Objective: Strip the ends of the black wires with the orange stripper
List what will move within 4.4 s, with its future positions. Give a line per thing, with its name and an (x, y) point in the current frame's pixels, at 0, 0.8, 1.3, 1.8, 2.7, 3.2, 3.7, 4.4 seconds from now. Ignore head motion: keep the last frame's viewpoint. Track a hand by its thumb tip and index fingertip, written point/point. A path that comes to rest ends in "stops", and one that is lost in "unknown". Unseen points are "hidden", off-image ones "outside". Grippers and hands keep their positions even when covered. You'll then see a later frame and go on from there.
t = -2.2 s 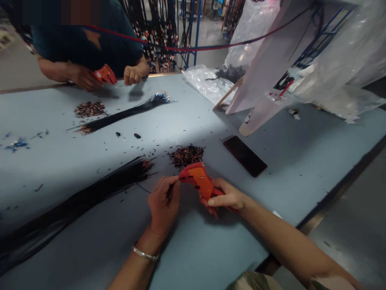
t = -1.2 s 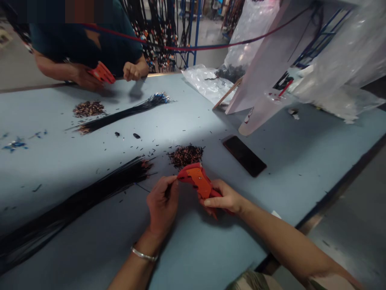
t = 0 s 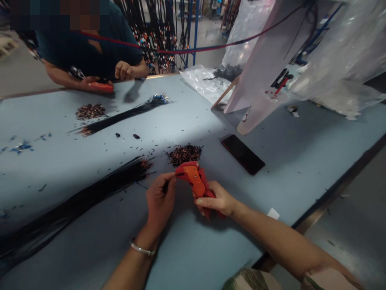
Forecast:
orange and red wire stripper: (198, 183) (207, 177) (201, 180) (190, 190) (189, 185) (188, 181) (196, 189) (206, 176)
left hand: (174, 178)/(178, 178) (167, 177)/(171, 177) (173, 177)/(175, 179) (182, 187)/(182, 184) (186, 185)/(186, 185) (181, 182)/(182, 179) (167, 174)/(168, 171) (178, 178)/(178, 176)
right hand: (195, 202)/(196, 198) (205, 198)/(206, 192) (205, 194)/(195, 188) (197, 200)/(188, 182) (198, 190)/(191, 180) (197, 189)/(192, 182) (200, 194)/(195, 178) (212, 199)/(196, 181)

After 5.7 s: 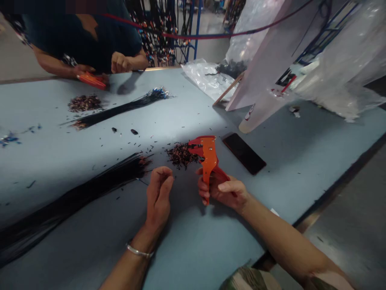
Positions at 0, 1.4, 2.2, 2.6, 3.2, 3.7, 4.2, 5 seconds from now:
orange and red wire stripper: (209, 164) (213, 157) (201, 177) (202, 179) (204, 178) (205, 180) (205, 181) (203, 179)
single thin black wire: (161, 182) (173, 188) (162, 183) (162, 185) (164, 187) (165, 189) stops
left hand: (169, 176)/(171, 175) (186, 182)/(190, 182) (169, 175)/(174, 170) (174, 178)/(177, 172) (173, 178)/(177, 175) (175, 180)/(178, 178) (175, 182)/(178, 179) (172, 181)/(175, 180)
right hand: (221, 190)/(200, 174) (214, 181)/(202, 165) (217, 202)/(196, 192) (219, 206)/(198, 195) (222, 207)/(199, 194) (223, 210)/(200, 197) (221, 209)/(201, 199) (214, 205)/(204, 200)

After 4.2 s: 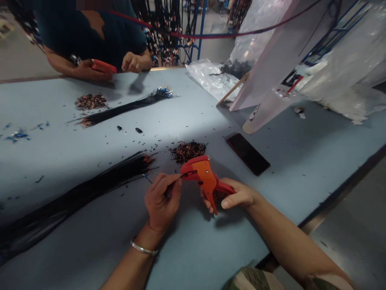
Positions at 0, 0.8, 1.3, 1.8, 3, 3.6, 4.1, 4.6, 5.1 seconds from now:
orange and red wire stripper: (208, 180) (206, 178) (203, 178) (210, 165) (188, 183) (190, 181) (189, 179) (208, 165) (196, 197)
single thin black wire: (168, 188) (166, 188) (163, 186) (159, 182) (160, 186) (163, 184) (165, 183) (154, 174) (151, 179)
left hand: (178, 180)/(182, 178) (176, 179)/(178, 178) (174, 176)/(177, 177) (170, 173)/(172, 175) (178, 177)/(177, 170) (185, 181)/(185, 180) (185, 181)/(185, 177) (160, 171)/(158, 162) (157, 171)/(159, 169)
right hand: (225, 208)/(204, 198) (217, 204)/(207, 199) (207, 202)/(208, 199) (211, 189)/(212, 188) (202, 194)/(193, 173) (202, 189)/(195, 174) (202, 188)/(195, 180) (212, 193)/(200, 178) (212, 214)/(191, 214)

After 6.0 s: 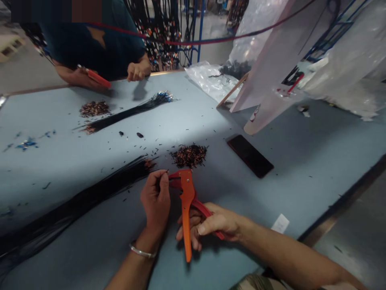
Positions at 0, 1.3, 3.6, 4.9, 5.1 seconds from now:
orange and red wire stripper: (189, 201) (205, 222) (214, 222) (202, 189) (204, 188)
single thin black wire: (157, 184) (165, 185) (166, 185) (168, 183) (171, 186)
left hand: (165, 175)/(168, 175) (174, 177)/(176, 181) (176, 179)/(178, 181) (178, 178)/(180, 180) (181, 181)/(183, 181)
right hand: (201, 237)/(183, 226) (199, 256)/(189, 250) (197, 229)/(191, 213) (188, 204)/(187, 195) (191, 204)/(187, 195)

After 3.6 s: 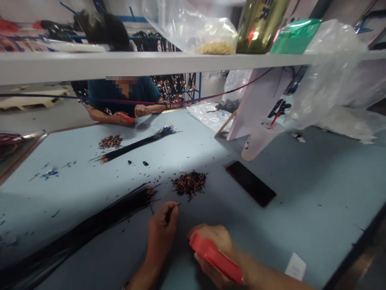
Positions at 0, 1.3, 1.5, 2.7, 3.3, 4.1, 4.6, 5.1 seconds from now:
orange and red wire stripper: (216, 260) (203, 219) (205, 218) (199, 215) (202, 215) (206, 219) stops
single thin black wire: (167, 214) (170, 212) (173, 216) (159, 217) (172, 218) (164, 213) (167, 215) (167, 215)
left hand: (177, 207)/(180, 210) (179, 206)/(182, 208) (182, 210)/(185, 210) (169, 207)/(169, 205) (182, 210)/(185, 210) (172, 205)/(174, 203) (175, 205)/(177, 205) (176, 206)/(178, 206)
right hand: (197, 270)/(192, 247) (188, 236)/(188, 226) (191, 235)/(188, 226) (186, 233)/(184, 223) (189, 232)/(192, 231) (191, 237)/(188, 225) stops

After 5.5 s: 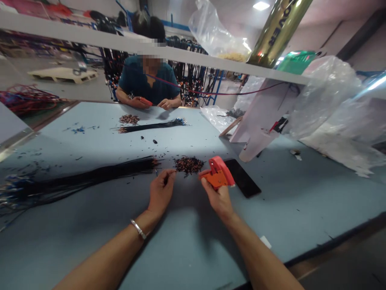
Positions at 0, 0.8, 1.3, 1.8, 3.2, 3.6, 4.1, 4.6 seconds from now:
orange and red wire stripper: (218, 177) (202, 182) (207, 180) (198, 183) (206, 178) (207, 178) (200, 187) (200, 191)
single thin black wire: (166, 178) (165, 179) (168, 184) (164, 178) (176, 188) (175, 186) (166, 179) (169, 180)
left hand: (175, 173)/(177, 175) (174, 174)/(176, 174) (176, 177)/(178, 176) (172, 172)/(174, 172) (181, 182)/(183, 182) (180, 183)/(182, 183) (177, 174)/(178, 176) (180, 176)/(182, 177)
right hand: (202, 178)/(202, 175) (204, 197)/(193, 189) (204, 191)/(197, 183) (197, 191)/(187, 185) (204, 189)/(195, 178) (204, 188)/(196, 177) (203, 197)/(191, 189) (203, 209)/(190, 199)

